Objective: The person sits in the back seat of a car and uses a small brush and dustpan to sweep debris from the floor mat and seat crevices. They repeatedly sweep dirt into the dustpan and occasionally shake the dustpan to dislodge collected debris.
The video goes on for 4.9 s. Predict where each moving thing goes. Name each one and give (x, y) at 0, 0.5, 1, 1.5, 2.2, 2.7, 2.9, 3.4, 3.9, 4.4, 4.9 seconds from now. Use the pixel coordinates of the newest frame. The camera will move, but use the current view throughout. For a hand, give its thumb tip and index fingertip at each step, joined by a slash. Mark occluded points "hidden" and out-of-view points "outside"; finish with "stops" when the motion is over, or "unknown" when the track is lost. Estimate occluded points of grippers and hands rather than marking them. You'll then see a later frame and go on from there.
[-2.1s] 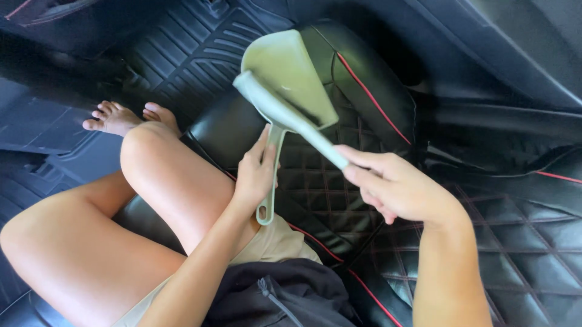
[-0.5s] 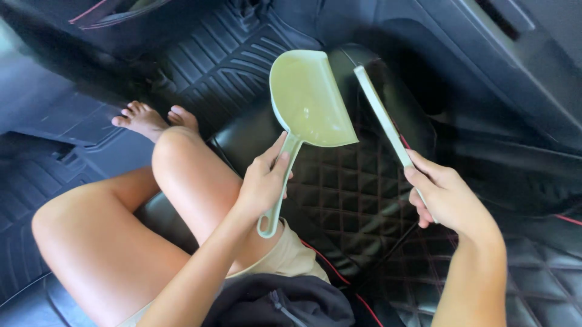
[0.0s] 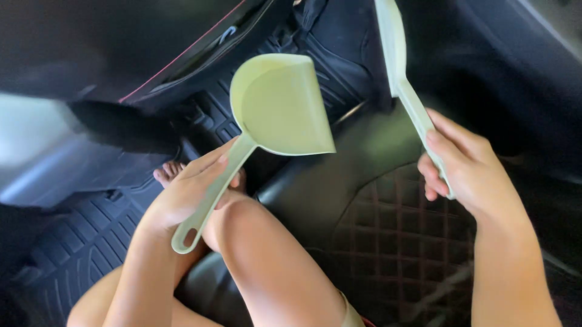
pale green dustpan: (276, 114) (260, 122) (261, 126) (260, 122) (258, 125) (254, 124) (252, 122) (255, 125) (259, 123) (280, 136) (271, 130)
small pale green hand brush: (400, 80) (322, 63) (331, 64) (298, 83) (285, 101) (288, 102) (302, 72) (295, 60) (292, 81) (317, 84) (328, 72)
left hand: (221, 164)/(200, 160) (241, 147)/(245, 137) (245, 150)/(248, 143) (246, 151)/(248, 143) (246, 151)/(247, 143) (242, 152)/(242, 145) (242, 150)/(241, 144) (243, 151)/(243, 144) (248, 151)/(248, 146) (259, 158)/(262, 151) (252, 154)/(254, 148)
right hand: (424, 134)/(410, 108) (328, 84)/(334, 83) (339, 77)/(346, 78) (305, 97)/(311, 106) (324, 95)/(326, 99) (308, 100)/(312, 112) (326, 80)/(327, 85) (317, 72)/(316, 81) (324, 86)/(329, 95) (346, 86)/(346, 97) (351, 87)/(349, 93)

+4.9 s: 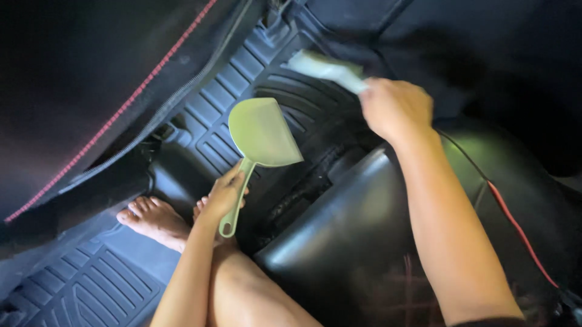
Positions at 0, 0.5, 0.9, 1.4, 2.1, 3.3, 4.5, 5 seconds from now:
pale green dustpan: (261, 138) (260, 134) (259, 135) (256, 138) (250, 137) (224, 158) (191, 168) (201, 177)
small pale green hand brush: (335, 72) (354, 69) (345, 69) (350, 56) (340, 61) (264, 94) (197, 143) (176, 139)
left hand: (241, 173)/(243, 162) (242, 171)/(243, 159) (243, 173)/(244, 161) (240, 175)/(240, 163) (236, 176)/(236, 162) (216, 187)/(219, 178) (201, 202)/(204, 193) (206, 199)/(214, 194)
right hand: (367, 95)/(364, 100) (379, 91)/(385, 90) (378, 91)/(380, 93) (377, 86)/(378, 84) (365, 83)/(368, 86) (292, 121)/(296, 124) (233, 150)/(231, 142) (213, 157)/(207, 149)

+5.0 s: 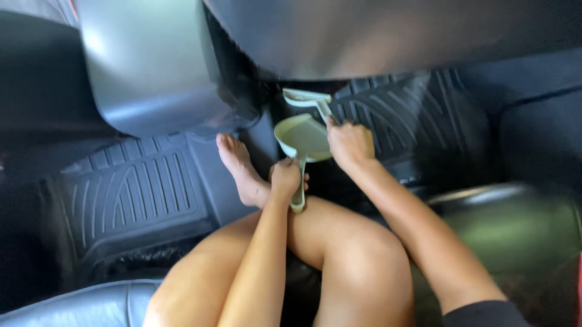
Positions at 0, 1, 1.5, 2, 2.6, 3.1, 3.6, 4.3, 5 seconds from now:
small pale green hand brush: (316, 101) (304, 109) (348, 110) (385, 113) (373, 104) (358, 119) (325, 139) (385, 109) (369, 114)
right hand: (337, 129)/(330, 121) (332, 127)/(325, 129) (361, 135)/(361, 132) (389, 135)/(386, 138) (386, 132)/(386, 126) (394, 139)/(391, 132) (365, 147)/(358, 143) (405, 135)/(403, 132) (396, 140)/(396, 136)

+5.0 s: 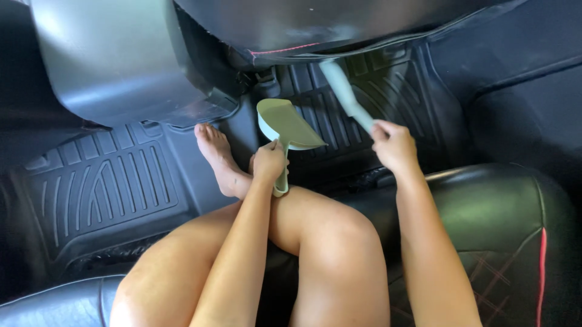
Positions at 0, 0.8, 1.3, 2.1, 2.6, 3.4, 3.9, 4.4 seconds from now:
pale green dustpan: (286, 128) (284, 126) (279, 130) (278, 128) (274, 130) (279, 128) (283, 128) (285, 129)
small pale green hand brush: (347, 102) (385, 106) (311, 104) (313, 111) (307, 126) (323, 131) (336, 130) (358, 110)
right hand: (373, 128)/(373, 125) (384, 128)/(387, 129) (363, 127)/(355, 125) (368, 136)/(361, 127) (358, 144)/(352, 138) (363, 145)/(361, 141) (361, 149)/(363, 144) (384, 133)/(383, 127)

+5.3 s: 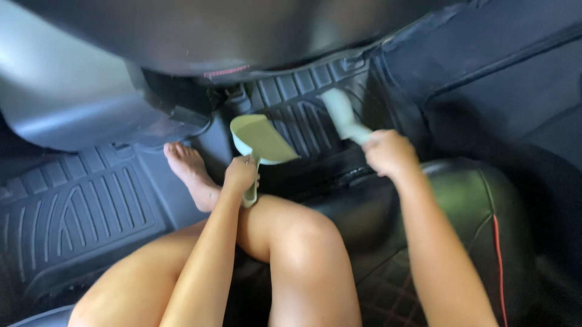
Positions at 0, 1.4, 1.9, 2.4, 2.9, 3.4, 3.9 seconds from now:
pale green dustpan: (260, 143) (257, 141) (259, 140) (260, 140) (260, 141) (271, 132) (301, 134)
small pale green hand brush: (346, 123) (357, 108) (322, 135) (386, 108) (377, 104) (339, 108) (357, 130)
left hand: (252, 161)/(252, 159) (252, 160)/(253, 158) (252, 159)/(251, 156) (251, 160)/(250, 156) (252, 160)/(252, 157) (259, 151)/(259, 147) (285, 155)/(289, 146)
right hand: (371, 146)/(368, 144) (373, 137)/(371, 134) (353, 151)/(353, 147) (384, 134)/(390, 136) (386, 130)/(389, 131) (372, 134)/(372, 130) (390, 158)/(388, 168)

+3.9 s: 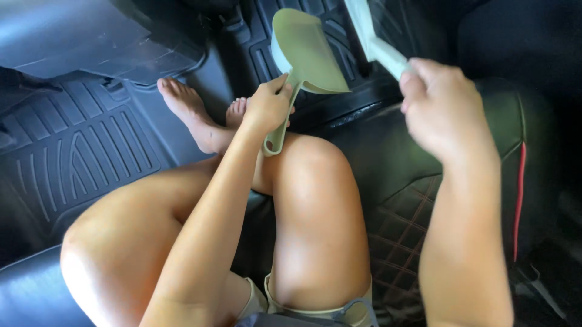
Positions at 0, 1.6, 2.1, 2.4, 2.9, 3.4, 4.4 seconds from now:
pale green dustpan: (305, 59) (239, 233) (174, 280) outside outside outside outside
small pale green hand brush: (371, 41) hidden hidden hidden outside outside outside
left hand: (288, 84)/(292, 76) (199, 195)/(224, 200) (104, 259)/(113, 192) (64, 309)/(58, 239) outside outside outside

